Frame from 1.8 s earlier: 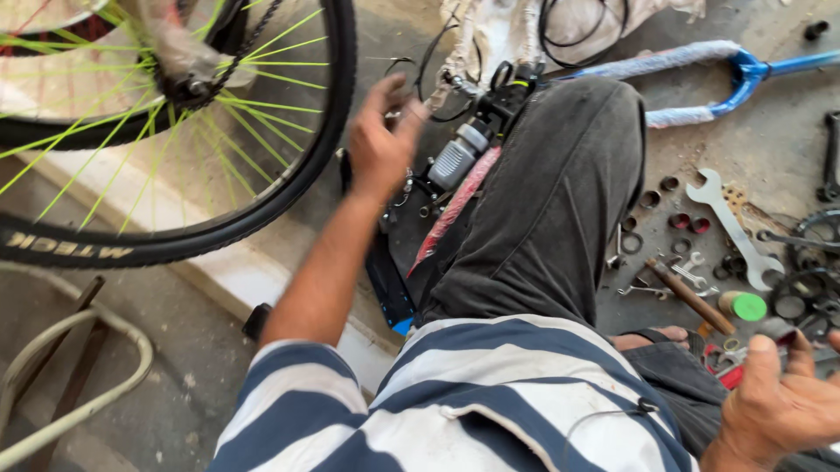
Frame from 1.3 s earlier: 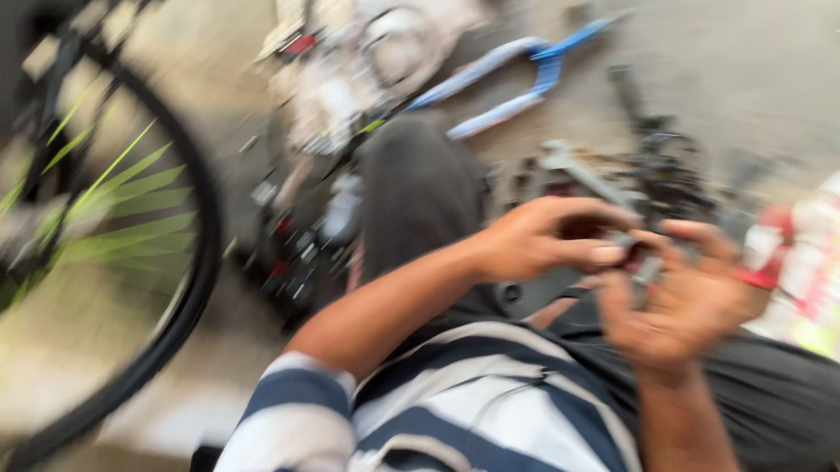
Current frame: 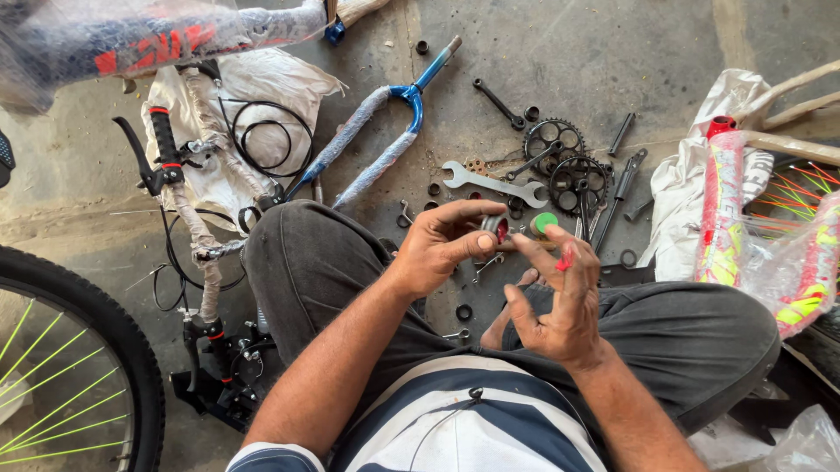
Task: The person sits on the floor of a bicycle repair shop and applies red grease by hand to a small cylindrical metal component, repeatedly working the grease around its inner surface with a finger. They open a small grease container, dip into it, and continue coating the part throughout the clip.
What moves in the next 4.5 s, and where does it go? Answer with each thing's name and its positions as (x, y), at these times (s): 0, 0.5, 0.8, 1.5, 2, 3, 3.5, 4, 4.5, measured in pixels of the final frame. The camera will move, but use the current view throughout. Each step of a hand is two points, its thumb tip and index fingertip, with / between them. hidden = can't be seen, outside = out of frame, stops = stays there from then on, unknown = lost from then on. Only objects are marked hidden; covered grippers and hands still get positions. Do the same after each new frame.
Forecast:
small cylindrical metal bearing cup: (495, 228) (498, 239) (502, 241) (504, 246) (505, 246) (493, 234) (495, 242) (498, 247) (498, 249)
left hand: (491, 241)/(502, 210) (487, 255)/(499, 223) (491, 259)/(501, 219) (492, 265)/(505, 226) (495, 265)/(507, 227) (481, 233)/(501, 211) (481, 232)/(506, 224) (487, 237)/(511, 231) (488, 239)/(513, 234)
right hand: (508, 283)/(561, 243) (503, 300)/(559, 236) (506, 289)/(524, 237) (516, 301)/(518, 249) (530, 269)/(519, 242) (531, 317)/(572, 230) (503, 299)/(548, 246) (508, 288)/(514, 240) (518, 295)/(544, 255)

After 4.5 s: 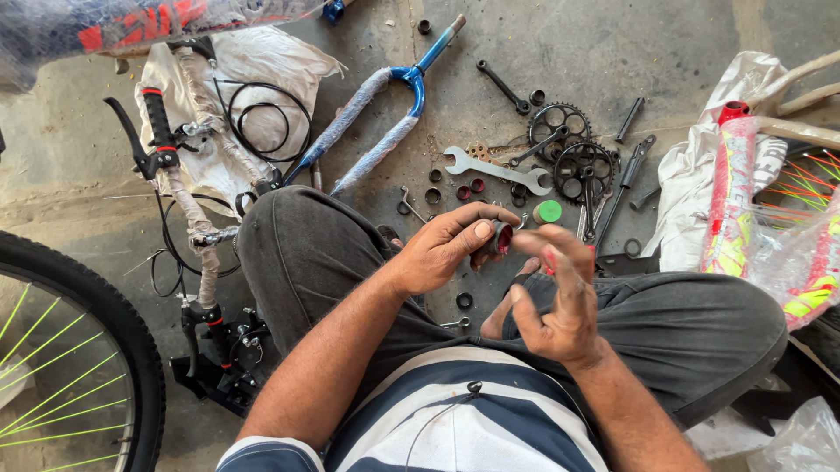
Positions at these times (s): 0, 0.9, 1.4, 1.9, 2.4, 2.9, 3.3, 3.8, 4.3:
small cylindrical metal bearing cup: (499, 237) (503, 232) (494, 219) (494, 234) (483, 224) (492, 230) (496, 238) (500, 225) (484, 234)
left hand: (489, 227)/(515, 222) (491, 248)/(511, 220) (484, 231)/(501, 196) (479, 218)/(505, 218) (473, 212)/(498, 209) (480, 216)/(500, 213) (487, 227)/(509, 221) (487, 242)/(502, 206) (475, 205)/(501, 225)
right hand: (519, 284)/(546, 244) (515, 305)/(543, 221) (549, 307)/(572, 215) (483, 295)/(515, 246) (497, 312)/(534, 230) (496, 285)/(507, 237) (505, 287)/(539, 237) (588, 312)/(572, 222) (508, 300)/(563, 226)

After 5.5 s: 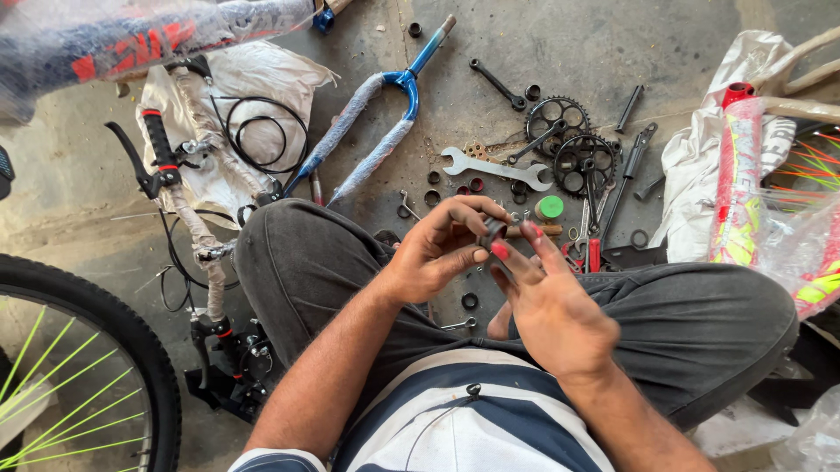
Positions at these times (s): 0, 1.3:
small cylindrical metal bearing cup: (493, 233) (412, 186)
left hand: (484, 255)/(483, 229) (419, 187)/(408, 164)
right hand: (552, 304)/(535, 224) (625, 182)/(694, 132)

